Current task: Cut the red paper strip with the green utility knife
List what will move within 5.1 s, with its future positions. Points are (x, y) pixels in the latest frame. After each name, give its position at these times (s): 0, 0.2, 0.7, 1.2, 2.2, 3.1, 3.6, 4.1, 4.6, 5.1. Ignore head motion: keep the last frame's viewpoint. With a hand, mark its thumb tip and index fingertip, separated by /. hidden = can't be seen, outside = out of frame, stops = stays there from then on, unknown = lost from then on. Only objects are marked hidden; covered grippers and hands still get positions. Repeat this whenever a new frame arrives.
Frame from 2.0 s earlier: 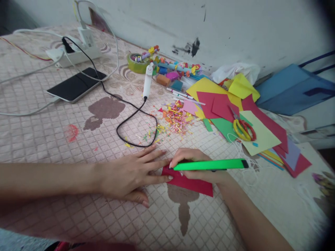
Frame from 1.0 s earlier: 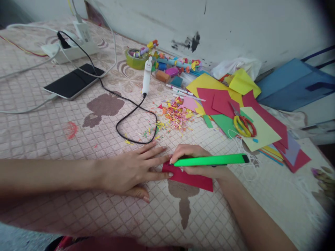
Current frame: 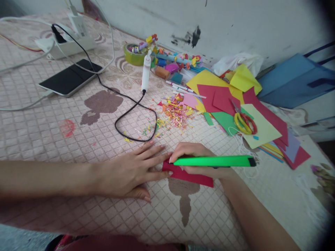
red paper strip: (187, 173) (188, 172) (188, 172) (188, 172) (188, 172) (188, 170) (188, 170) (188, 167) stops
left hand: (151, 202)/(172, 175) (153, 201)/(172, 175) (156, 172)/(155, 168) (161, 121)/(157, 122) (155, 194)/(173, 178) (153, 197)/(173, 177) (152, 197)/(172, 177) (155, 201)/(172, 177) stops

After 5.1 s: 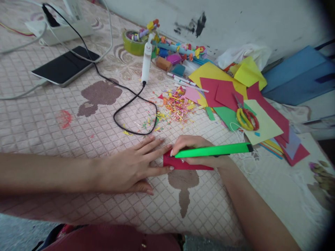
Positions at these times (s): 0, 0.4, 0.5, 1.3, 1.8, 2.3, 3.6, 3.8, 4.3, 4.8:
red paper strip: (188, 160) (188, 160) (188, 159) (187, 158) (187, 158) (187, 157) (186, 153) stops

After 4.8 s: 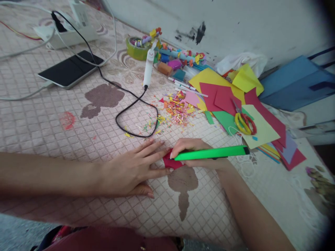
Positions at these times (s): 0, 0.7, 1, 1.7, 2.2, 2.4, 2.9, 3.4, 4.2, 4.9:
green pen-shaped utility knife: (211, 153) (211, 153) (211, 153) (211, 153) (211, 153) (211, 153) (212, 153) (211, 153) (207, 146) (208, 147)
red paper strip: (185, 154) (185, 151) (184, 151) (183, 150) (182, 150) (181, 149) (181, 150) (181, 149) stops

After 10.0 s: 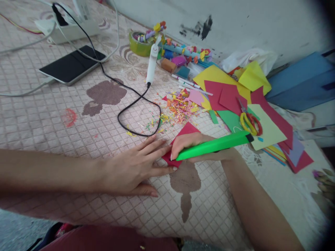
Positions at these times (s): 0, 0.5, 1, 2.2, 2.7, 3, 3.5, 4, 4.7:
green pen-shaped utility knife: (214, 146) (214, 146) (214, 145) (215, 148) (215, 148) (216, 151) (208, 139) (208, 139) (213, 146)

